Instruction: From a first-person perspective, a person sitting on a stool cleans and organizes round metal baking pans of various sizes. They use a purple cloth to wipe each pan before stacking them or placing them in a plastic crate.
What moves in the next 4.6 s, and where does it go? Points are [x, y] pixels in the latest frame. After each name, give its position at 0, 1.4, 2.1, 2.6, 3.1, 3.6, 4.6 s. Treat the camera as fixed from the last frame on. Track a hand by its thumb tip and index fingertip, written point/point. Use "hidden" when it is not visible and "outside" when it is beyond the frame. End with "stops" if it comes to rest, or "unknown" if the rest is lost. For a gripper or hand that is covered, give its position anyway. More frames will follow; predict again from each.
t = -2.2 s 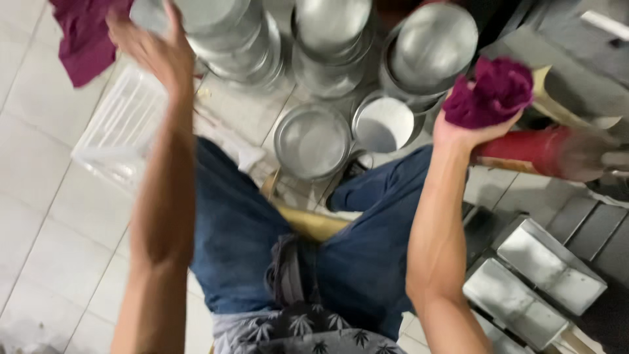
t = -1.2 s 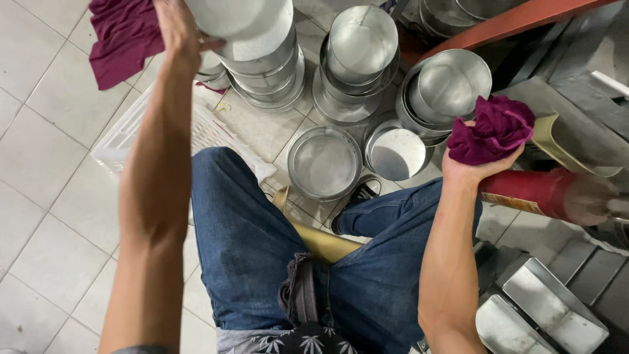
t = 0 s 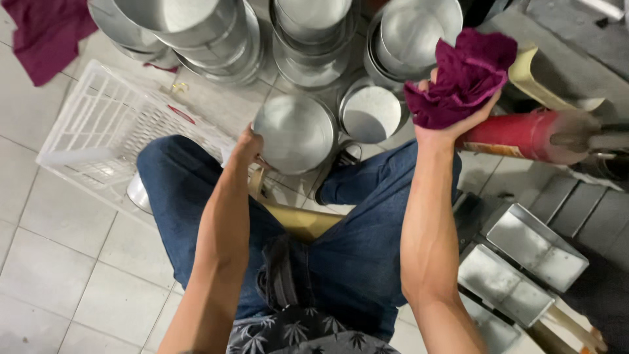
purple wiping cloth: [462, 79] [460, 69] [461, 71] [445, 73] [484, 77] [507, 112] [497, 97]
large round metal pan: [294, 134] outside outside outside stops
small round metal pan: [421, 28] [421, 28] [421, 28] [421, 28] [421, 28] [421, 28] [361, 22]
left hand: [257, 144]/[262, 122] [175, 18]/[126, 18] outside [126, 71]/[133, 82] [283, 96]/[289, 89] [402, 35]/[372, 53] [318, 35]/outside
right hand: [502, 91]/[458, 77] [497, 82]/[468, 44] [499, 81]/[474, 38] [483, 75]/[452, 44] [483, 76]/[514, 52] [513, 111]/[528, 92] [532, 113]/[531, 86]

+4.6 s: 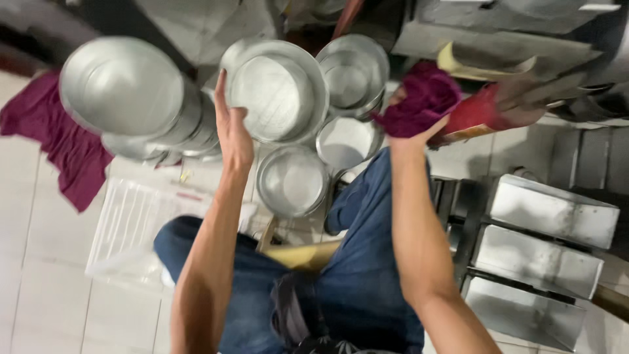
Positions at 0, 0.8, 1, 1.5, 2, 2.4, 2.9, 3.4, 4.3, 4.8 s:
purple wiping cloth: [421, 100] [449, 110] [444, 105] [380, 109] [346, 180] [353, 136] [361, 125] [355, 123] [354, 128] [347, 128]
small round metal pan: [275, 91] [375, 78] [356, 89] [279, 186] [300, 149] [365, 76] [385, 67] [380, 64] [371, 64] [361, 70]
medium round metal pan: [236, 53] [236, 53] [236, 53] [236, 53] [236, 53] [236, 53] [253, 73] [94, 73] [124, 95] [134, 97]
left hand: [243, 113]/[221, 80] [372, 125]/[370, 83] [335, 103]/[316, 92] [266, 199]/[250, 189] [276, 149]/[271, 123] [275, 111]/[274, 87] [270, 104]/[276, 113] [146, 99]/[136, 94] [186, 116]/[190, 100] [280, 115]/[280, 103]
right hand: [455, 102]/[441, 82] [442, 95]/[414, 85] [417, 93]/[395, 87] [337, 111]/[349, 105] [315, 164]/[332, 147] [362, 109]/[383, 115] [369, 98]/[369, 102] [372, 102]/[365, 98] [370, 107]/[381, 101] [347, 99]/[374, 110]

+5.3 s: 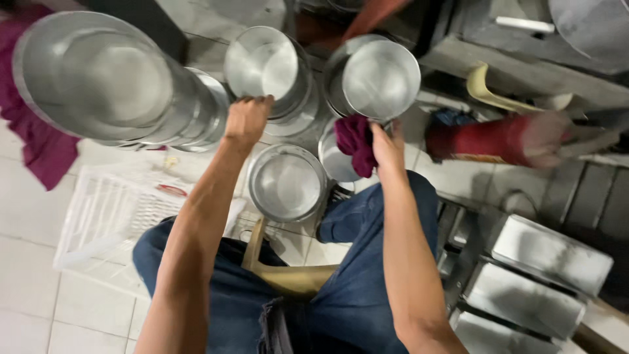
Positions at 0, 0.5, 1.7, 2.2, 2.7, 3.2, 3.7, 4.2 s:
purple wiping cloth: [355, 142] [367, 143] [380, 138] [379, 137] [385, 135] [415, 134] [396, 131] [395, 130]
medium round metal pan: [261, 65] [139, 57] [108, 58] [97, 64] [102, 66] [129, 81] stops
medium round metal pan with smudges: hidden [270, 78] [270, 78] [270, 78] [270, 78] [270, 78] [270, 79] [277, 67]
left hand: [269, 104]/[273, 106] [138, 116]/[148, 108] [138, 122]/[140, 112] [149, 133]/[145, 114] [164, 119]/[169, 110] [296, 116]/[290, 111] [302, 109]/[300, 114] [299, 105]/[300, 116]
right hand: [362, 117]/[387, 118] [380, 123]/[380, 119] [401, 119]/[405, 114] [404, 119]/[410, 115] [413, 119]/[420, 115] [460, 117]/[446, 115] [439, 115]/[424, 112] [434, 116]/[422, 114]

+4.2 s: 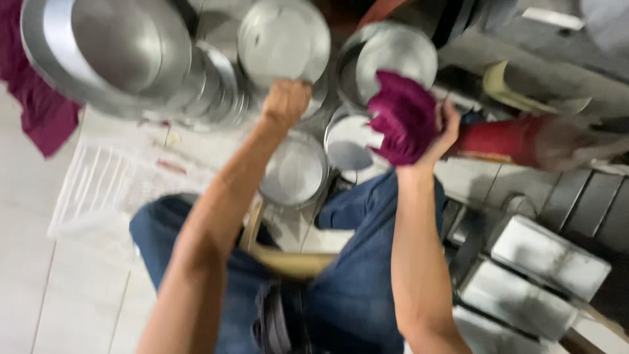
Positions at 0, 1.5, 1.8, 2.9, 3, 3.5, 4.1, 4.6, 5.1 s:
purple wiping cloth: [403, 118] [324, 162] [279, 144] [293, 188] [270, 199] [240, 192] [277, 175] [270, 201] [246, 217]
medium round metal pan with smudges: [284, 44] [296, 168] [292, 183] [268, 189] [271, 183] [265, 178] [288, 226] [270, 190] [273, 184]
left hand: [305, 87]/[305, 99] [263, 189]/[251, 151] [253, 184]/[246, 155] [233, 195]/[229, 172] [232, 194]/[224, 170] [215, 191]/[216, 163] [247, 191]/[262, 171] [227, 193]/[222, 168] [215, 192]/[218, 164]
right hand: [445, 106]/[432, 103] [351, 173]/[347, 138] [290, 179]/[282, 145] [307, 198]/[313, 191] [280, 215]/[284, 208] [247, 198]/[250, 187] [282, 200]/[270, 194] [270, 209]/[284, 207] [222, 200]/[234, 192]

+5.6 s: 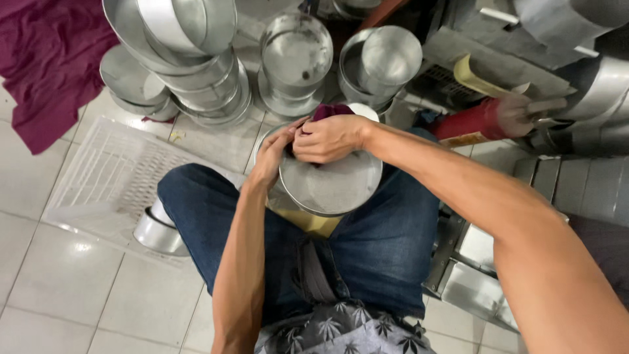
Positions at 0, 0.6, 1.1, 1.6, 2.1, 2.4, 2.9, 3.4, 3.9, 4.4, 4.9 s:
purple wiping cloth: [326, 118] [304, 149] [288, 116] [260, 125] [299, 154] [321, 99] [323, 132] [299, 109] [359, 96] [333, 97] [280, 125]
medium round metal pan with smudges: [330, 167] [308, 121] [321, 108] [306, 103] [287, 116] [313, 143] [301, 127] [309, 116] [312, 120] [302, 116] [310, 112]
left hand: [296, 132]/[307, 120] [274, 126]/[265, 109] [273, 130]/[267, 105] [251, 141]/[255, 110] [246, 122]/[237, 98] [274, 124]/[278, 113] [259, 117]/[260, 99] [266, 127]/[261, 104] [267, 121]/[268, 100] [264, 123]/[261, 100] [259, 129]/[258, 106]
right hand: [302, 158]/[299, 151] [311, 160]/[318, 154] [282, 95]/[299, 81] [259, 110]/[266, 114] [291, 154]/[307, 157] [313, 131]/[308, 124] [320, 145]/[322, 141] [279, 98]/[293, 77] [334, 127]/[337, 122] [320, 123]/[325, 116] [271, 106]/[274, 91]

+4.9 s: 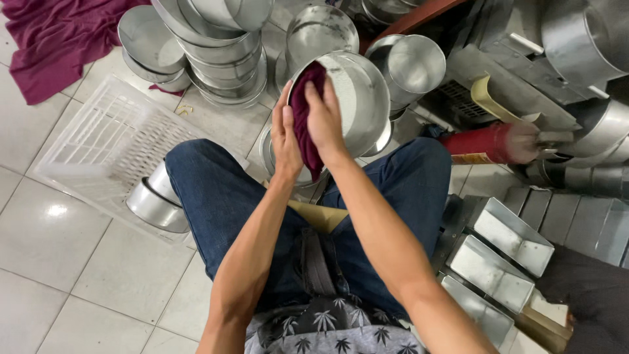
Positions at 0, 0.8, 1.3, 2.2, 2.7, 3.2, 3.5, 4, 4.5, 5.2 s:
purple wiping cloth: [307, 113] [350, 106] [371, 162] [306, 109] [318, 112] [352, 152] [378, 138] [330, 122] [348, 97] [333, 172]
medium round metal pan with smudges: [340, 104] [326, 109] [321, 132] [319, 142] [317, 146] [321, 122] [328, 122] [320, 151] [318, 138] [315, 118]
left hand: [287, 113]/[288, 91] [285, 103]/[289, 83] [265, 95]/[284, 89] [283, 117]/[288, 144] [289, 118]/[292, 144] [269, 111]/[273, 126] [275, 106]/[281, 101] [302, 127]/[304, 144] [280, 116]/[282, 145] [287, 117]/[291, 120]
right hand: [303, 92]/[307, 78] [339, 133]/[340, 120] [350, 160]/[347, 147] [283, 138]/[287, 126] [297, 138]/[297, 123] [366, 116]/[357, 111] [373, 114]/[371, 111] [298, 141]/[299, 129] [335, 126]/[332, 116] [356, 127]/[346, 123]

